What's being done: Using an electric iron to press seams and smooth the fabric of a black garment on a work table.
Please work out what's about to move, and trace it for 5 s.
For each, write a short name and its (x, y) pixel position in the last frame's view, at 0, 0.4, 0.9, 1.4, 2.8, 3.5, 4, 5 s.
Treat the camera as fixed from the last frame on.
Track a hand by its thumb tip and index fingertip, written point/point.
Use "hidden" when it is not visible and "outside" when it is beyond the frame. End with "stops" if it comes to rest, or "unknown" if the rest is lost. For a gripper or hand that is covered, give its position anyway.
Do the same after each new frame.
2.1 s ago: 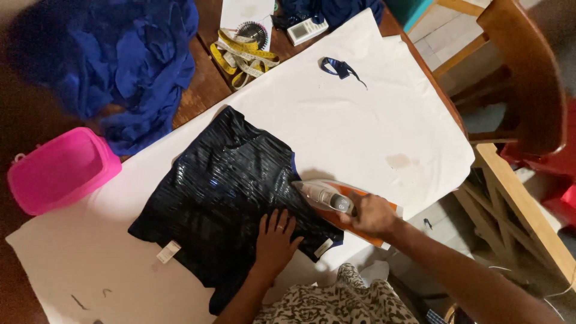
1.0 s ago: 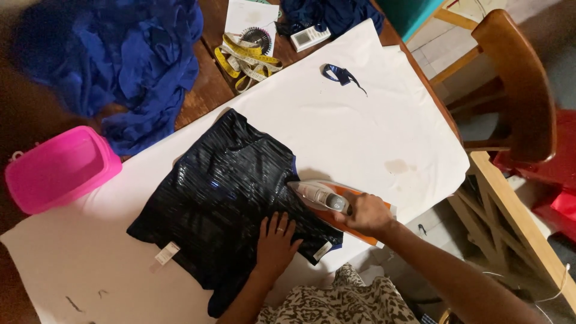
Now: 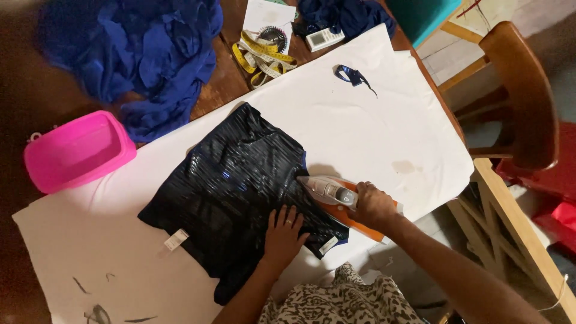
orange and white electric iron: (349, 203) (350, 203) (349, 202) (371, 217) (348, 183) (339, 189) (359, 184) (383, 147)
shiny black top with blue trim: (241, 196) (241, 196) (241, 196) (241, 196) (241, 196) (241, 196) (241, 196) (257, 199)
left hand: (309, 233)/(301, 214) (309, 233)/(301, 213) (309, 233)/(301, 213) (306, 233)/(300, 214) (306, 234)/(299, 213) (307, 234)/(300, 213) (309, 230)/(302, 213) (274, 139)/(274, 138)
right hand: (343, 209)/(359, 194) (345, 209)/(360, 195) (342, 207)/(348, 186) (375, 210)/(354, 209) (341, 187)/(349, 173) (328, 190)/(346, 188) (356, 188)/(366, 182) (343, 223)/(352, 220)

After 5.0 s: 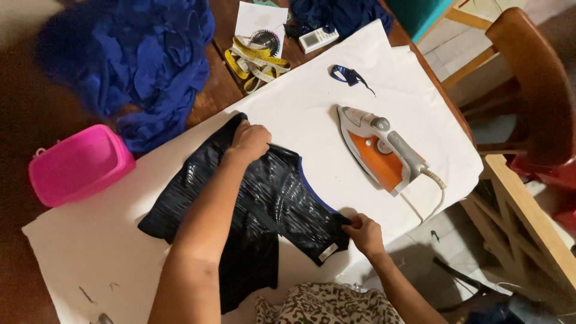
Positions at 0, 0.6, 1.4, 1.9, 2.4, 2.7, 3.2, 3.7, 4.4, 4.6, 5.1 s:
orange and white electric iron: (378, 148) (378, 148) (378, 148) (378, 148) (378, 179) (347, 203) (337, 204) (340, 202) (341, 208) (350, 218) (330, 304)
shiny black top with blue trim: (252, 205) (168, 182) (226, 207) (231, 206) (229, 209) (229, 209) (229, 209) (230, 205) (232, 212) (226, 213) (224, 221)
left hand: (268, 144)/(268, 143) (66, 149)/(62, 139) (263, 282)/(263, 282) (285, 273)/(281, 258) (293, 275)/(286, 251) (292, 275)/(286, 252) (292, 278)/(286, 253) (268, 286)/(265, 271) (218, 283)/(216, 286) (218, 299)/(212, 308) (224, 307)/(208, 322)
right hand: (343, 227)/(352, 223) (288, 144)/(284, 138) (333, 194)/(331, 194) (381, 152)/(395, 137) (381, 188)/(387, 174) (350, 212)/(352, 202) (348, 212)/(349, 210) (353, 208)/(354, 211) (348, 217)/(354, 207) (346, 231)/(357, 222) (334, 307)/(331, 300)

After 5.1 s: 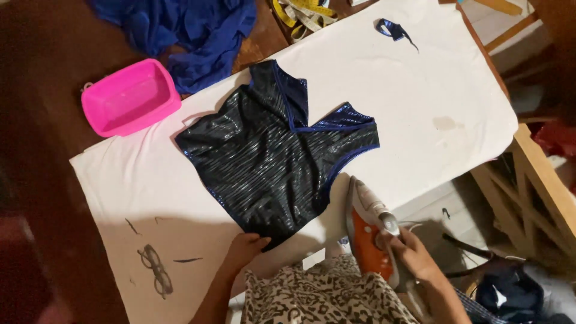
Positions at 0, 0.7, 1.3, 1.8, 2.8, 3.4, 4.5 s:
orange and white electric iron: (376, 232) (334, 205) (334, 203) (332, 206) (350, 201) (338, 193) (372, 153)
left hand: (270, 237)/(256, 249) (261, 247)/(256, 251) (266, 243)/(256, 253) (267, 245)/(252, 255) (265, 245)/(258, 250) (263, 246)/(252, 256) (260, 233)/(259, 243)
right hand: (385, 230)/(377, 229) (334, 196)/(339, 207) (334, 195)/(338, 204) (333, 196)/(333, 204) (357, 206)/(355, 209) (339, 188)/(341, 197) (382, 160)/(387, 156)

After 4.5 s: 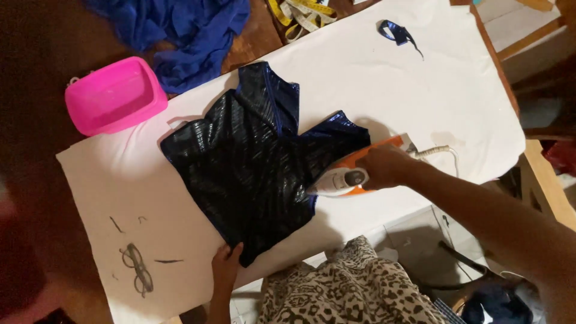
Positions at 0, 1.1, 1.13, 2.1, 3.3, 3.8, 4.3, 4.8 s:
orange and white electric iron: (358, 173) (375, 197) (380, 208) (367, 247) (443, 141) (438, 143) (357, 202) (351, 204)
left hand: (241, 244)/(238, 254) (237, 250)/(220, 264) (237, 250)/(220, 264) (223, 243)/(224, 257) (329, 176)/(310, 165) (309, 206)/(293, 199) (312, 197)/(295, 193) (310, 203)/(291, 195)
right hand: (368, 182)/(374, 178) (376, 204)/(361, 183) (374, 215)/(370, 200) (370, 249)/(373, 238) (450, 139)/(471, 131) (438, 133)/(445, 144) (360, 211)/(370, 205) (345, 206)/(359, 206)

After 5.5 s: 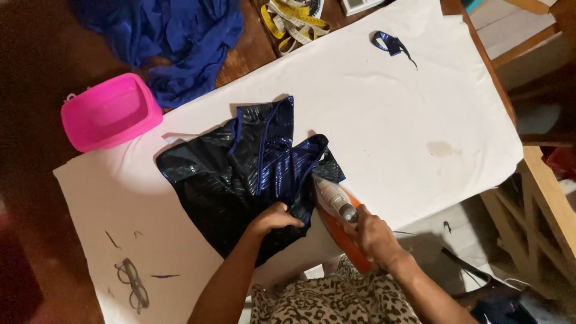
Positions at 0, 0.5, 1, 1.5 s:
orange and white electric iron: (345, 219) (346, 230) (352, 231) (348, 216)
right hand: (341, 225)/(354, 220) (337, 240)/(349, 226) (349, 238)/(356, 233) (346, 223)/(356, 216)

